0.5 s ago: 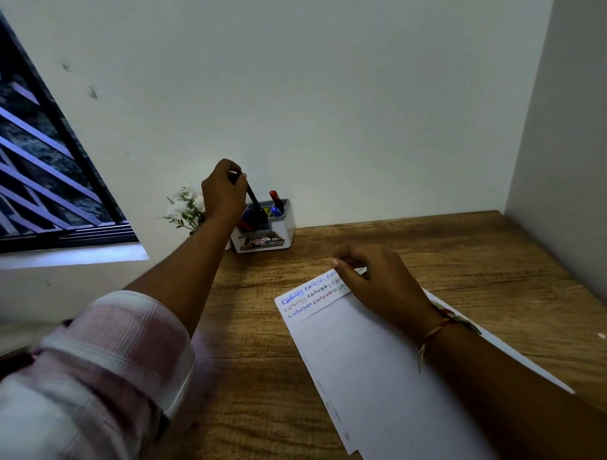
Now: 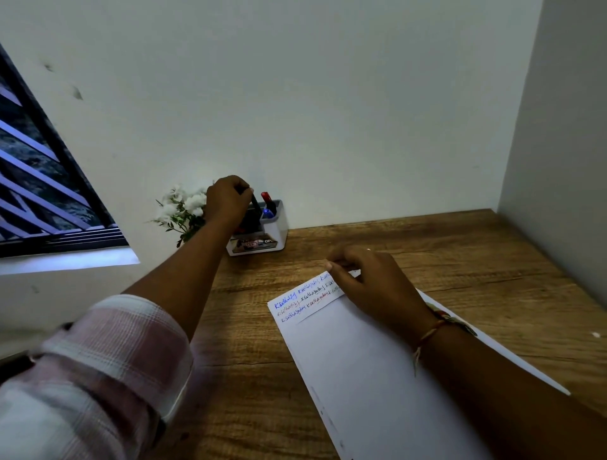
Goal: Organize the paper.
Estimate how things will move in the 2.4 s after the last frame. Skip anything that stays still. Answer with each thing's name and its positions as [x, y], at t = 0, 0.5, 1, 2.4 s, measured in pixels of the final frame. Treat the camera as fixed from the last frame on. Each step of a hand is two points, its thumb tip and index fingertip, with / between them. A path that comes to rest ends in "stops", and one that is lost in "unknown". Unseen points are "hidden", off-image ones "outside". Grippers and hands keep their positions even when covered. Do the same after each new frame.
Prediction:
left hand: [249, 188]/[248, 188] [262, 216]/[253, 200] [323, 305]/[311, 280] [313, 296]/[295, 277]
right hand: [328, 261]/[327, 260] [329, 266]/[331, 254] [347, 289]/[353, 264] [351, 285]/[361, 265]

